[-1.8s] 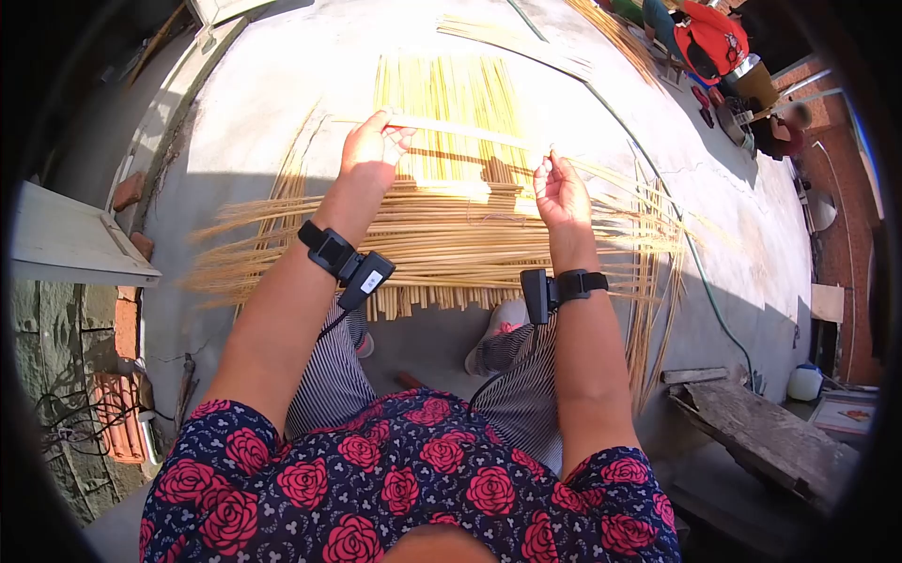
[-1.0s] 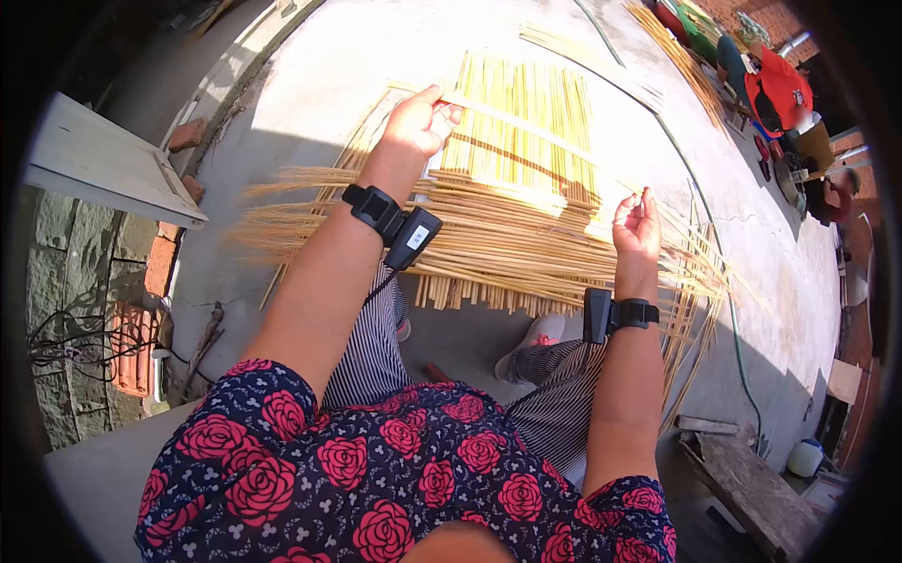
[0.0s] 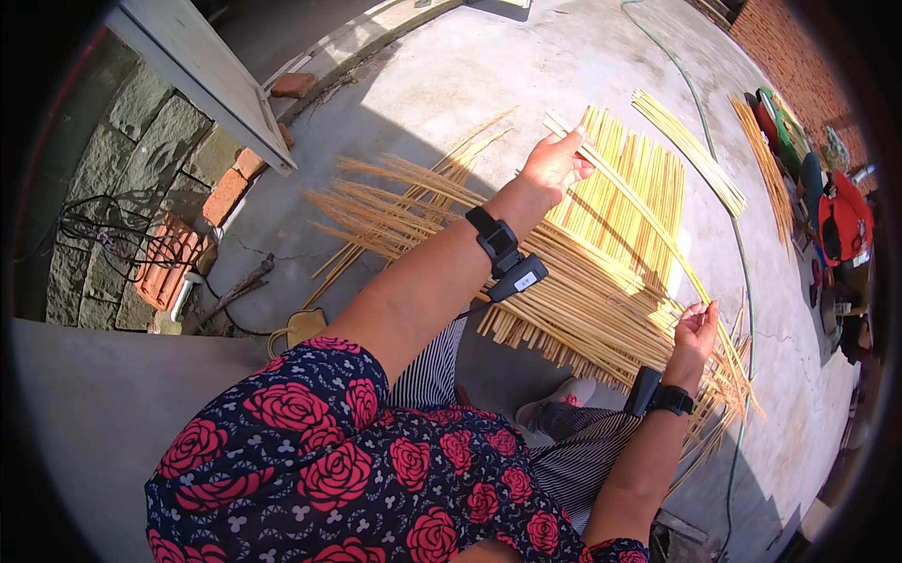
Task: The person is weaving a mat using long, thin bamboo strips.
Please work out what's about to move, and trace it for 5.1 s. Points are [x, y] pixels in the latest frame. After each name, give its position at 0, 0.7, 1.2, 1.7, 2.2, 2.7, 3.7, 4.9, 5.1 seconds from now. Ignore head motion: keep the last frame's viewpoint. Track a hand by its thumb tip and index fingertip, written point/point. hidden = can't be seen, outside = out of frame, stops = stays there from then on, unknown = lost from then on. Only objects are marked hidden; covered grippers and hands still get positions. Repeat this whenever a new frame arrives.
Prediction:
small bunch of long bamboo strips: [651, 218] [653, 224] [655, 229] [665, 234] [674, 240] [671, 237] [676, 229] [675, 240] [674, 243]
left hand: [581, 131]/[588, 141] [559, 120]/[576, 139] [535, 113]/[570, 139] [576, 119]/[587, 133] [586, 142]/[591, 148] [589, 146]/[595, 152] [616, 163]/[622, 164] [599, 160]/[611, 165] [595, 160]/[605, 165]
right hand: [716, 303]/[711, 305] [721, 306]/[714, 306] [719, 304]/[716, 304] [717, 300]/[715, 302] [722, 299]/[720, 293] [724, 298]/[722, 290] [730, 300]/[728, 293] [724, 299]/[722, 292] [721, 296]/[719, 291]

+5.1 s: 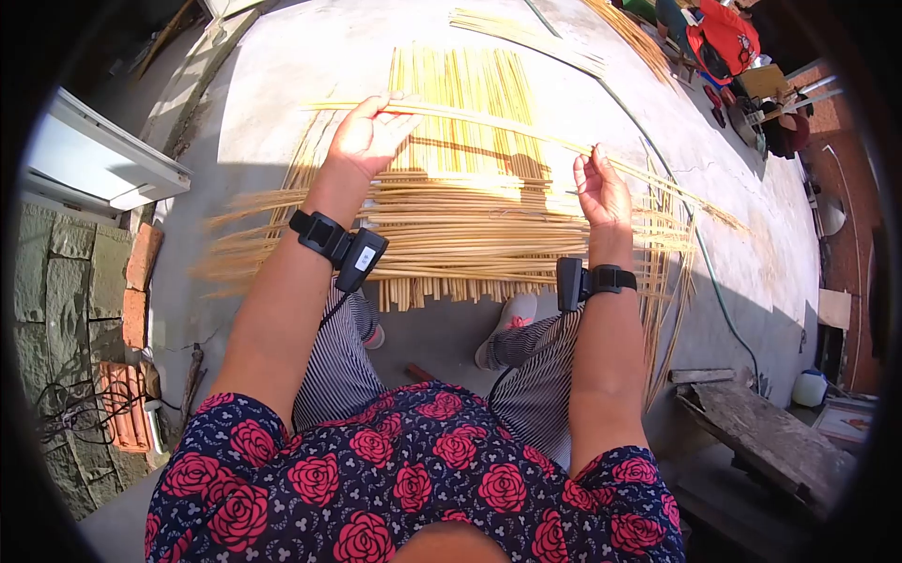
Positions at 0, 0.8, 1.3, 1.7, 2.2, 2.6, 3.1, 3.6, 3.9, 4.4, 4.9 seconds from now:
small bunch of long bamboo strips: [514, 127] [492, 125] [490, 134] [490, 143] [485, 137] [487, 144] [468, 123] [461, 126] [457, 131] [458, 131] [463, 135]
needle with white thread: hidden hidden hidden hidden hidden hidden hidden [585, 171] [583, 203] hidden hidden
left hand: [386, 95]/[402, 93] [406, 109]/[419, 114] [471, 146]/[473, 127] [461, 155]/[470, 134] [463, 148]/[464, 126] [464, 152]/[461, 146] [450, 134]/[443, 121] [443, 139]/[436, 135] [436, 139]/[436, 135] [445, 139]/[439, 133] [448, 144]/[442, 130]
right hand: [600, 152]/[596, 148] [593, 153]/[588, 148] [585, 153]/[579, 148] [584, 153]/[577, 149] [585, 154]/[578, 148] [581, 153]/[574, 150] [581, 168]/[577, 159] [686, 173]/[670, 172] [755, 248]/[744, 245] [698, 154]/[691, 155] [731, 179]/[730, 180]

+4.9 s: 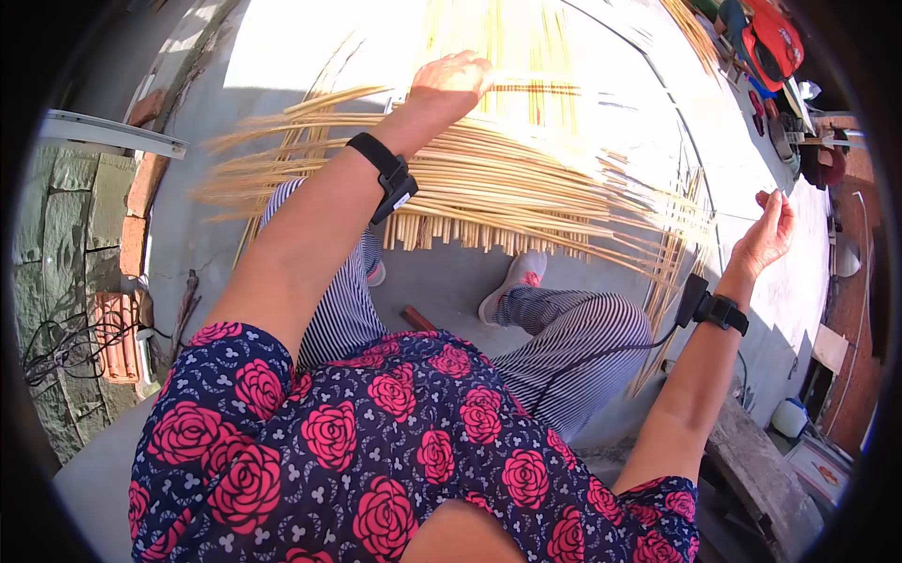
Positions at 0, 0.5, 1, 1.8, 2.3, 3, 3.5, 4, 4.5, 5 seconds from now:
small bunch of long bamboo strips: [507, 76] [495, 67] [491, 48] [479, 30] [484, 27] [481, 31] [493, 44] [495, 101] [489, 107] [494, 109]
left hand: [490, 82]/[485, 67] [486, 71]/[478, 61] [478, 53]/[469, 49] [466, 48]/[462, 44] [471, 39]/[468, 39] [475, 45]/[462, 51] [483, 62]/[477, 62] [474, 117]/[477, 114] [472, 129]/[470, 125] [480, 125]/[471, 126]
right hand: [778, 192]/[776, 192] [767, 179]/[768, 178] [749, 158]/[742, 152] [593, 170]/[601, 175] [580, 184]/[584, 189] [523, 198]/[527, 195] [530, 198]/[531, 198] [592, 181]/[591, 186] [668, 176]/[667, 178] [685, 189]/[680, 185]

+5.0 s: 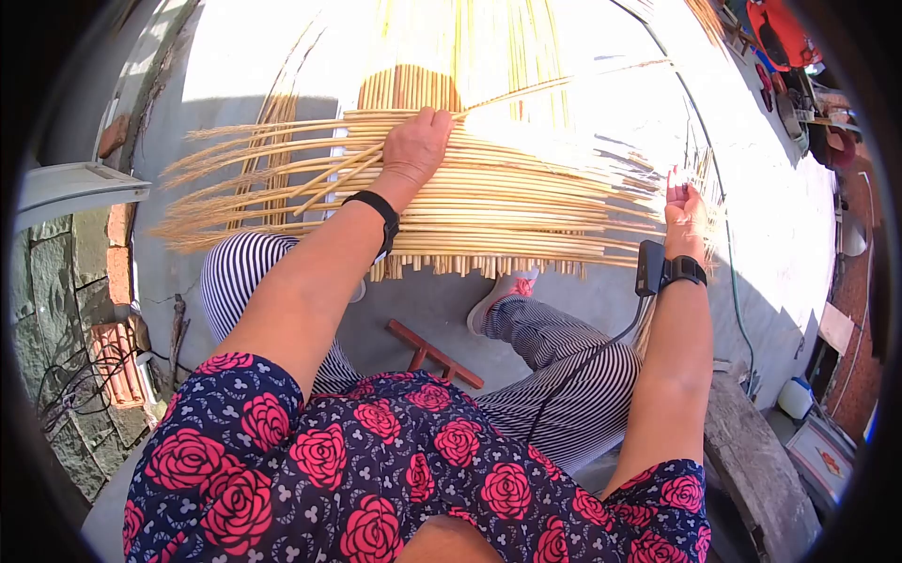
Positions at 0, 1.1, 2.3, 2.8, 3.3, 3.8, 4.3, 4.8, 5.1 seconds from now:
small bunch of long bamboo strips: [465, 107] [457, 108] [471, 111] [519, 112] [537, 110] stops
left hand: [450, 127]/[440, 128] [436, 130]/[437, 128] [450, 113]/[448, 113] [498, 117]/[496, 109] [518, 116]/[510, 108] [526, 124]/[518, 119] [523, 122]/[519, 115] [522, 119]/[515, 108] [510, 106]/[503, 105]
right hand: [689, 186]/[684, 180] [720, 233]/[709, 224] [481, 159]/[488, 158] [487, 161]/[492, 158] [573, 128]/[576, 133] [582, 122]/[576, 122] [577, 117]/[573, 120] [577, 119]/[573, 121] [581, 120]/[580, 124]

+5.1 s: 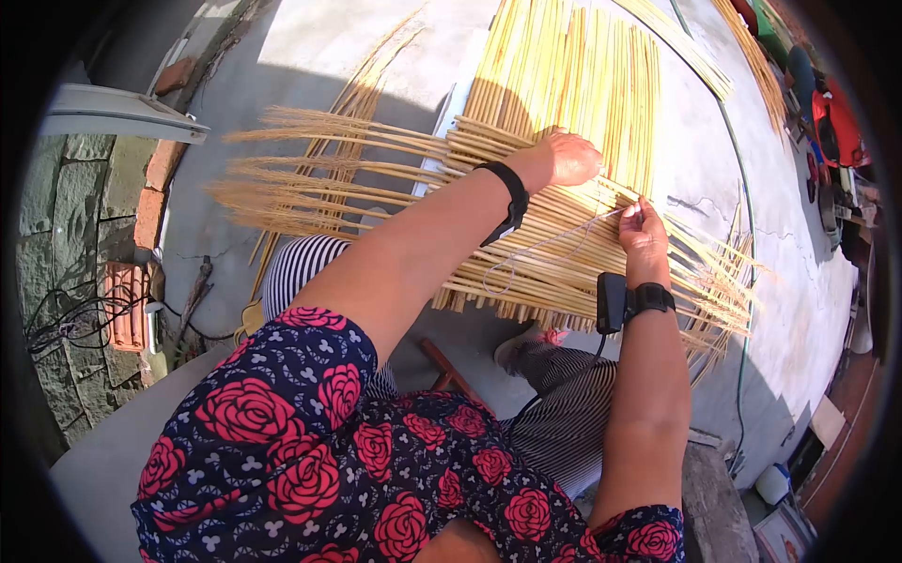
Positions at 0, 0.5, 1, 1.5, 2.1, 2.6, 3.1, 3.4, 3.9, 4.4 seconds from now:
needle with white thread: [595, 220] [597, 219] [598, 220] [596, 224] [572, 239] [563, 240] stops
right hand: [645, 197]/[643, 200] [642, 198]/[641, 199] [647, 198]/[644, 200] [642, 197]/[638, 196] [606, 197]/[609, 208] [589, 198]/[587, 203] [589, 198]/[588, 193] unknown

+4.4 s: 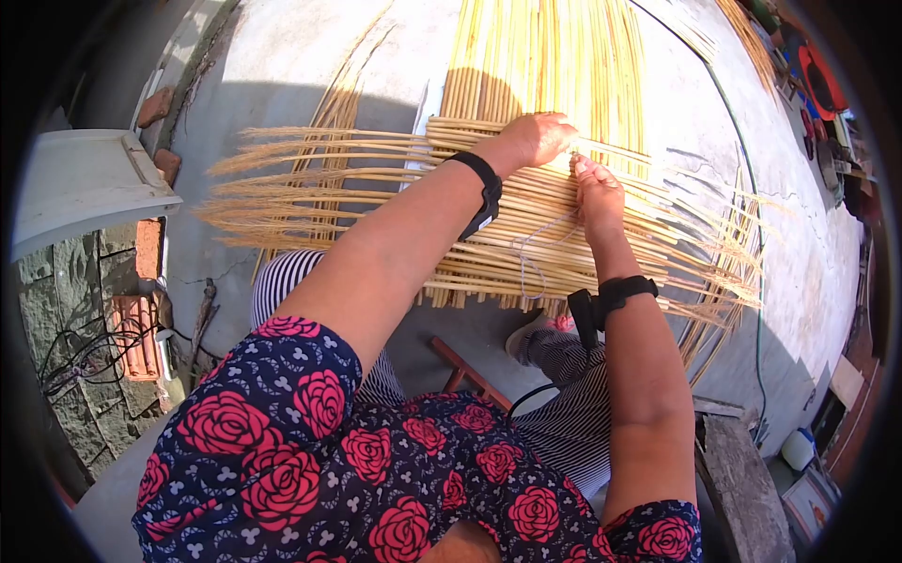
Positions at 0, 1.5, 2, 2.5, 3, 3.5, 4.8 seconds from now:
small bunch of long bamboo strips: [592, 145] [588, 148] [589, 148] [591, 149] [599, 152] [606, 149] [605, 131]
needle with white thread: [557, 220] [560, 227] [561, 228] [566, 229] [574, 223] [576, 214] [576, 209]
left hand: [560, 144]/[571, 135] [563, 149]/[562, 142] [570, 150]/[566, 148] [570, 149]/[568, 148] [582, 155]/[575, 150] [592, 149]/[588, 144] [601, 136]/[593, 133]
right hand: [578, 161]/[574, 158] [578, 170]/[573, 163] [578, 167]/[573, 163] [580, 160]/[575, 159] [594, 154]/[591, 163] [607, 143]/[596, 156] [612, 116]/[620, 125]

